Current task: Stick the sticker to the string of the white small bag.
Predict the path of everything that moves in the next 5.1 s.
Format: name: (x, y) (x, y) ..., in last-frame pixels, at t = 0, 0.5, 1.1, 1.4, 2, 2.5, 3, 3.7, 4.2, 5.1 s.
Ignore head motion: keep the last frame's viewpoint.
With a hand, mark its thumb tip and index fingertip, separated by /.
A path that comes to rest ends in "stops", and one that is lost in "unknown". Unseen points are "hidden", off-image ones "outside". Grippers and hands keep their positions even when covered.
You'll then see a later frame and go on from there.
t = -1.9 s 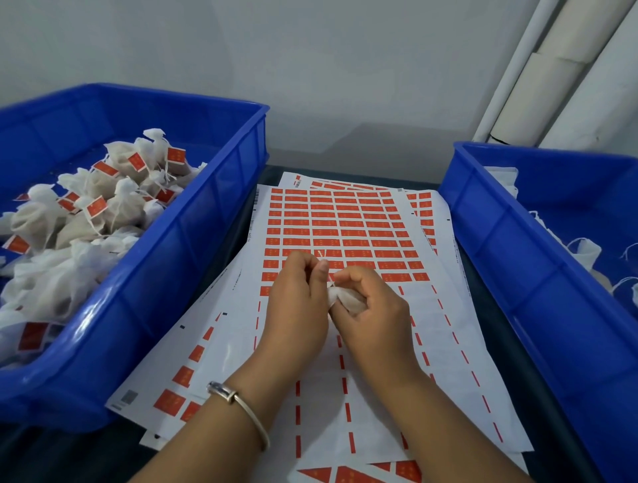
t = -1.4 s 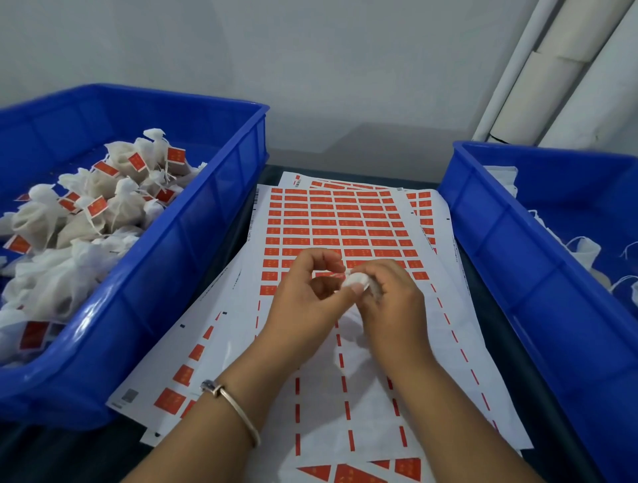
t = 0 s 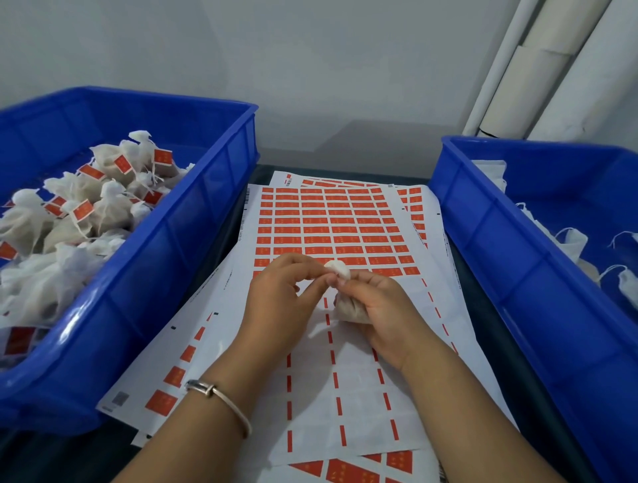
small white drawstring bag: (349, 301) (348, 313) (312, 320) (327, 324) (327, 328) (327, 328) (322, 332) (304, 325) (291, 340) (294, 337)
red label sticker: (254, 289) (254, 289) (254, 289) (254, 289) (254, 289) (261, 297) (245, 283) (203, 247) (281, 275) (307, 285)
left hand: (334, 273)/(335, 264) (305, 281)/(304, 274) (291, 250)/(288, 242) (305, 294)/(281, 259) (302, 295)/(283, 274) (290, 283)/(288, 279) (265, 270)/(262, 268) (223, 236)/(226, 227) (295, 265)/(313, 271) (309, 269)/(321, 278)
right hand: (329, 275)/(323, 276) (322, 297)/(322, 282) (310, 266)/(296, 271) (319, 266)/(306, 270) (315, 273)/(305, 272) (316, 274)/(305, 275) (309, 280)/(302, 283) (319, 277)/(306, 278) (304, 283)/(303, 275) (328, 262)/(330, 263)

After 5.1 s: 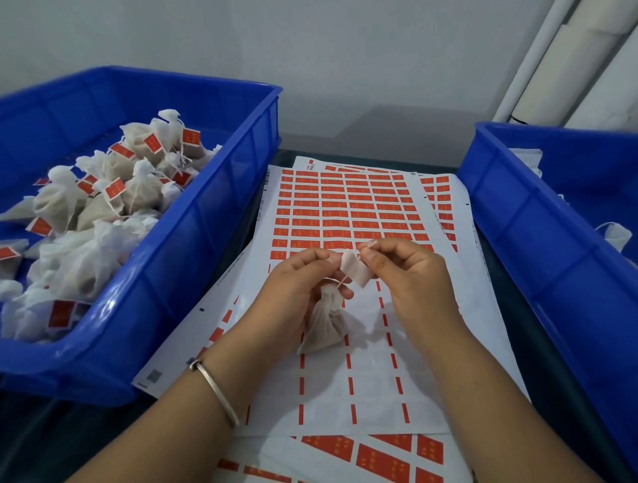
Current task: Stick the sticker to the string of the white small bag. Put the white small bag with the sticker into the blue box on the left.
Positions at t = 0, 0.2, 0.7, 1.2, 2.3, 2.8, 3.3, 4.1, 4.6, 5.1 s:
small white drawstring bag: (324, 323) (324, 324) (324, 327) (322, 332) (292, 252) (68, 229) (77, 224) stops
red label sticker: (355, 268) (359, 272) (357, 275) (354, 280) (288, 200) (74, 146) (114, 187) stops
small white drawstring bag: (617, 237) (617, 237) (617, 237) (617, 237) (617, 237) (617, 237) (617, 237) (625, 260) outside (367, 261)
left hand: (339, 255)/(352, 263) (350, 270)/(358, 273) (355, 277)/(353, 271) (359, 286)/(352, 274) (272, 192)/(277, 194) (58, 133)/(59, 142) (349, 224)/(351, 222) (421, 292)/(412, 270) (423, 293)/(414, 271) (373, 234)/(367, 226)
right hand: (360, 247)/(363, 249) (360, 246)/(361, 249) (359, 248)/(360, 251) (352, 254)/(355, 254) (350, 301)/(347, 258) (336, 305)/(332, 281) (374, 220)/(374, 231) (617, 268)/(595, 241) outside (354, 232)/(360, 218)

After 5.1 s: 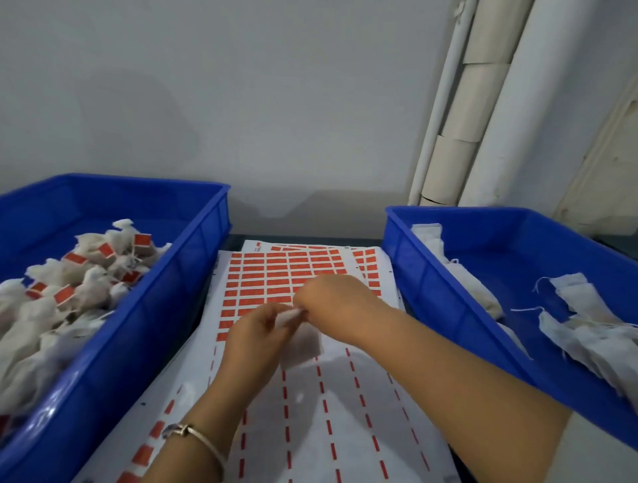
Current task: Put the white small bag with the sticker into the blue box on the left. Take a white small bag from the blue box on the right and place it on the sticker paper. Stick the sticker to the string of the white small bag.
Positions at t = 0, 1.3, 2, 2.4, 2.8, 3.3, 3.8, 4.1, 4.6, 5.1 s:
small white drawstring bag: (297, 337) (297, 378) (299, 359) (308, 371) (326, 368) (340, 336) (318, 382) (312, 382) (305, 354) (310, 357)
left hand: (301, 312)/(297, 305) (313, 346)/(317, 348) (287, 323)/(296, 325) (254, 306)/(266, 306) (256, 311)/(266, 311) (299, 332)/(300, 337) (316, 346)/(324, 346) (308, 337)/(313, 344) (289, 322)/(299, 332) (294, 328)/(295, 317)
right hand: (288, 311)/(294, 297) (335, 315)/(327, 317) (278, 362)/(288, 328) (302, 366)/(287, 365) (300, 366)/(296, 367) (328, 316)/(318, 308) (298, 362)/(291, 370) (290, 364)/(290, 367) (293, 350)/(290, 330) (300, 339)/(300, 345)

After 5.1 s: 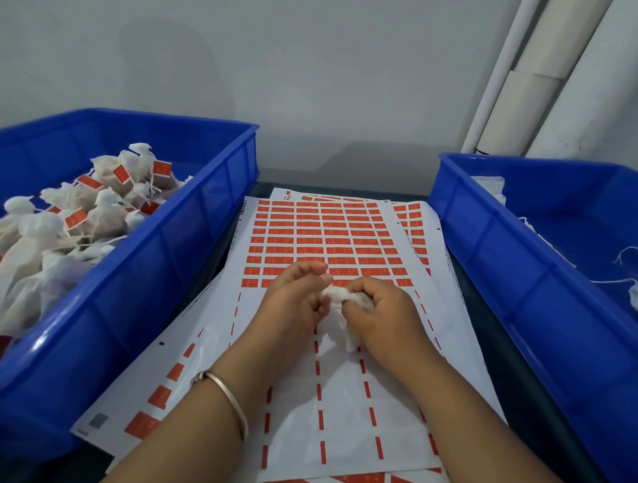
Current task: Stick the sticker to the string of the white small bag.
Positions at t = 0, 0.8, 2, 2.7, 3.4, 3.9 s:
small white drawstring bag: (351, 311) (367, 311) (349, 341) (398, 313) (451, 328) (443, 336)
left hand: (330, 278)/(332, 266) (356, 291)/(349, 294) (318, 267)/(316, 261) (334, 243)/(334, 232) (424, 308)/(393, 274) (408, 319)/(400, 297)
right hand: (337, 291)/(337, 297) (347, 280)/(342, 278) (324, 312)/(314, 288) (401, 253)/(381, 244) (447, 260)/(429, 258) (429, 269)/(418, 269)

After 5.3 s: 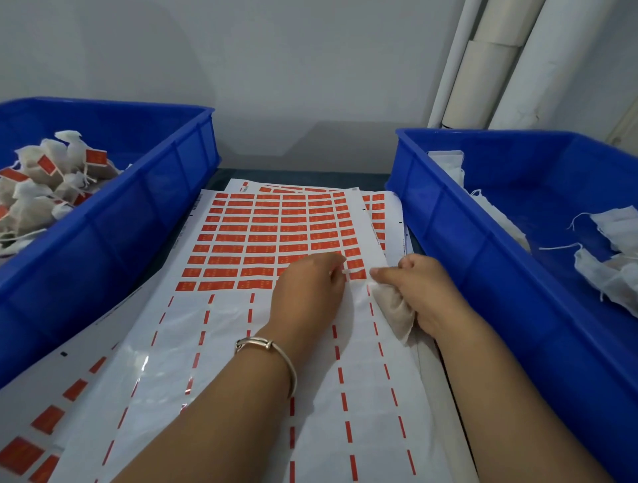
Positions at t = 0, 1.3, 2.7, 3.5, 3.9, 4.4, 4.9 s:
small white drawstring bag: (395, 309) (396, 306) (348, 334) (352, 326) (353, 325) (354, 324) (358, 323)
red label sticker: hidden (357, 267) (351, 259) (347, 253) (367, 259) stops
left hand: (341, 263)/(342, 251) (360, 261)/(358, 257) (343, 241)/(355, 247) (334, 249)/(348, 253) (349, 257)/(353, 258) (350, 254)/(352, 254) (356, 267)/(371, 256)
right hand: (373, 262)/(388, 274) (373, 264)/(386, 277) (354, 252)/(359, 245) (364, 244)/(370, 241) (373, 238)/(374, 235) (372, 239)/(375, 237) (373, 237)/(379, 233)

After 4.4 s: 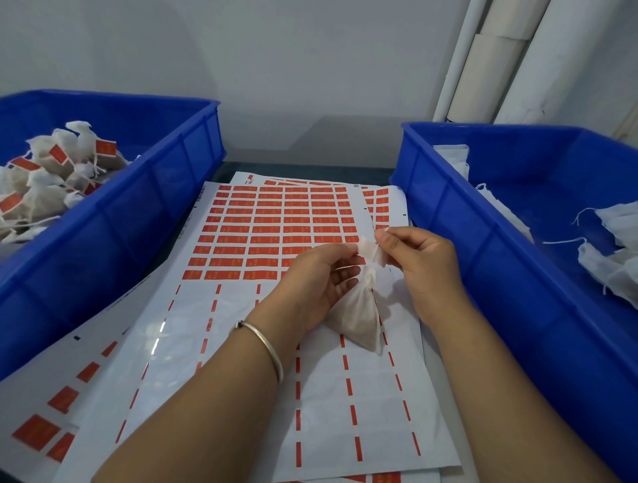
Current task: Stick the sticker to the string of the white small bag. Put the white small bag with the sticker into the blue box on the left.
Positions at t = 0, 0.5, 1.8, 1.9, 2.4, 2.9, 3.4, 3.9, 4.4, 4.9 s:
small white drawstring bag: (358, 315) (362, 313) (363, 310) (362, 309) (353, 303) (270, 213) (14, 207) (52, 199) stops
red label sticker: (371, 251) (375, 252) (379, 255) (378, 254) (364, 246) (265, 141) (24, 125) (84, 170) stops
left hand: (355, 246)/(357, 246) (361, 258)/(376, 247) (374, 244)/(381, 242) (372, 242)/(380, 244) (366, 241)/(367, 244) (248, 124)/(249, 133) (5, 116)/outside (327, 255)/(323, 246) (352, 283)/(342, 257) (352, 282)/(341, 257)
right hand: (377, 230)/(381, 228) (378, 228)/(385, 224) (387, 225)/(378, 218) (386, 225)/(378, 218) (367, 234)/(387, 208) (354, 243)/(349, 231) (333, 270)/(331, 268) (361, 164)/(356, 173) (490, 209)/(494, 184) (510, 175)/(507, 184)

